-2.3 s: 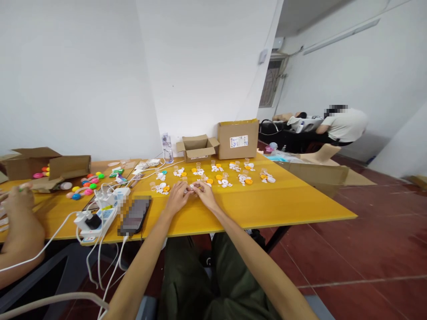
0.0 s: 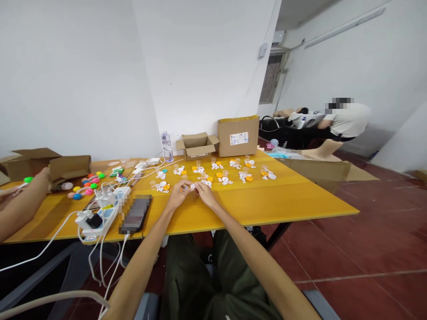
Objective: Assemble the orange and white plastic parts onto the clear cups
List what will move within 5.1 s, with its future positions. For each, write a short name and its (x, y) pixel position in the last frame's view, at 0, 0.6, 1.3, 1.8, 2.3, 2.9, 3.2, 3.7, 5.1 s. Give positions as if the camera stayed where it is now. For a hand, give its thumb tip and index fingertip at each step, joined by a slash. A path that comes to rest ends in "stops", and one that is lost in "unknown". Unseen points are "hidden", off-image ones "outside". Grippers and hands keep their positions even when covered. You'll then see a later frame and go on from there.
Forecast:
left hand: (193, 188)/(193, 186) (193, 186)/(193, 183) (193, 187)/(192, 184) (187, 181)/(187, 180) (182, 181)/(184, 180) (182, 183)/(181, 186) (182, 179)/(183, 179) (192, 185)/(192, 184) (188, 184)/(190, 181)
right hand: (192, 182)/(195, 193) (191, 181)/(194, 191) (191, 182)/(194, 193) (194, 179)/(195, 190) (192, 183)/(193, 189) (192, 186)/(192, 185) (193, 186)/(192, 184) (192, 183)/(191, 184) (194, 189)/(192, 190)

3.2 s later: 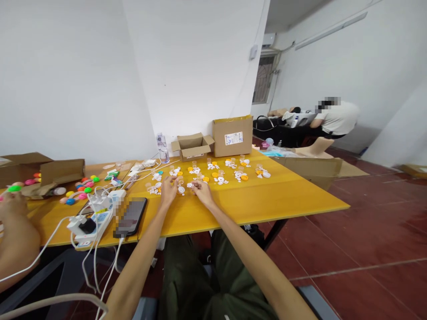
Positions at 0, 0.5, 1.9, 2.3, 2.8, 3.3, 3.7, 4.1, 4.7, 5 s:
left hand: (178, 180)/(180, 181) (188, 186)/(188, 185) (184, 185)/(186, 183) (184, 185)/(185, 183) (181, 184)/(181, 183) (182, 196)/(183, 189) stops
right hand: (189, 187)/(188, 186) (188, 185)/(187, 185) (191, 190)/(189, 191) (190, 190)/(186, 188) (189, 189)/(183, 188) (184, 190)/(180, 191) (183, 191)/(180, 191) (191, 192)/(188, 192) (191, 195)/(182, 194) (191, 196)/(182, 196)

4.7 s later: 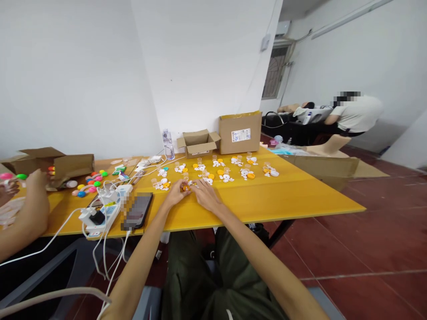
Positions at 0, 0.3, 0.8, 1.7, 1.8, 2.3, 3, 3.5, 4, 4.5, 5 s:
orange round plastic part: (186, 188) (187, 188) (186, 188) (186, 188) (186, 189) (187, 190) (187, 190) (188, 190) (190, 190) (189, 190) (178, 181)
left hand: (190, 192)/(189, 185) (188, 190)/(189, 186) (188, 190)/(190, 188) (190, 192)/(189, 190) (190, 192)/(189, 190) (187, 191)/(189, 193) (185, 191)/(188, 193) (186, 191)/(188, 193) (186, 190)/(187, 192) (186, 190)/(187, 192) (179, 181)/(179, 182)

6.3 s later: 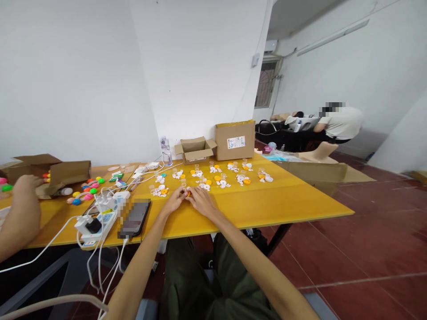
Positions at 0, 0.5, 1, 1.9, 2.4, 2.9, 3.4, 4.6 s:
left hand: (189, 193)/(186, 196) (188, 193)/(186, 196) (185, 192)/(183, 196) (180, 193)/(180, 196) (179, 193)/(182, 194) (187, 196)/(188, 199) (177, 186)/(177, 190) (179, 191)/(182, 193)
right hand: (186, 198)/(185, 195) (188, 197)/(185, 196) (189, 199)/(187, 198) (187, 197)/(186, 196) (197, 188)/(195, 189) (198, 191)/(195, 192) (191, 194)/(190, 195) (191, 198)/(189, 198)

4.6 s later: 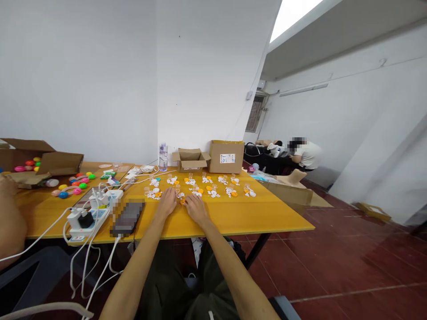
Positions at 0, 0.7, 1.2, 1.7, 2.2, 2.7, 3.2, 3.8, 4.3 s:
right hand: (184, 203)/(182, 203) (180, 210)/(183, 198) (181, 209)/(184, 200) (181, 210)/(185, 200) (181, 217)/(184, 205) (180, 218)/(183, 207) stops

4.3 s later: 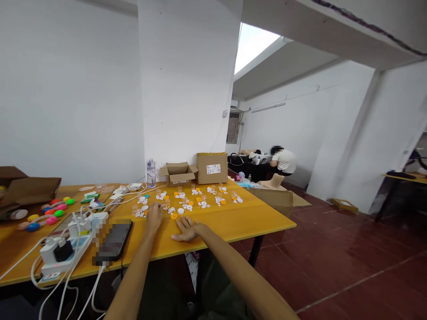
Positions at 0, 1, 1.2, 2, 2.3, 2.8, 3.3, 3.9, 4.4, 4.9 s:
left hand: (160, 206)/(162, 210) (164, 209)/(167, 210) (164, 210)/(167, 211) (163, 212)/(168, 212) (162, 212)/(167, 210) (163, 213)/(169, 210) (164, 214)/(170, 209) stops

